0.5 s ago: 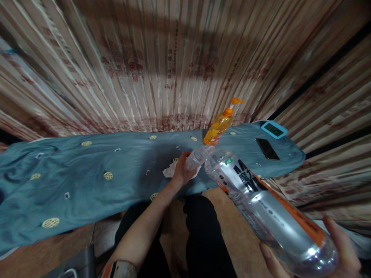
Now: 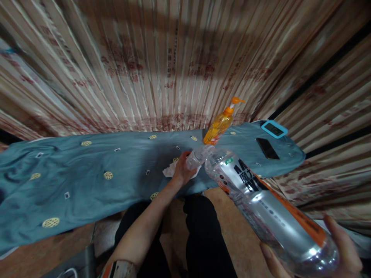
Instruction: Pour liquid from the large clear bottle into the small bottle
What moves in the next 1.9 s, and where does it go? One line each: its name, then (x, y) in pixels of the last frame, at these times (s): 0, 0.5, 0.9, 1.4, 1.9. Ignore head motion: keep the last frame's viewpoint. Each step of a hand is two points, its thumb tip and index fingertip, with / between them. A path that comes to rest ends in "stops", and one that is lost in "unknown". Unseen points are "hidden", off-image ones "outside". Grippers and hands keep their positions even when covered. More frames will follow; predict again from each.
right hand: (254, 237)/(333, 221) (252, 239)/(333, 223) (255, 238)/(330, 222) (258, 242)/(325, 220) unknown

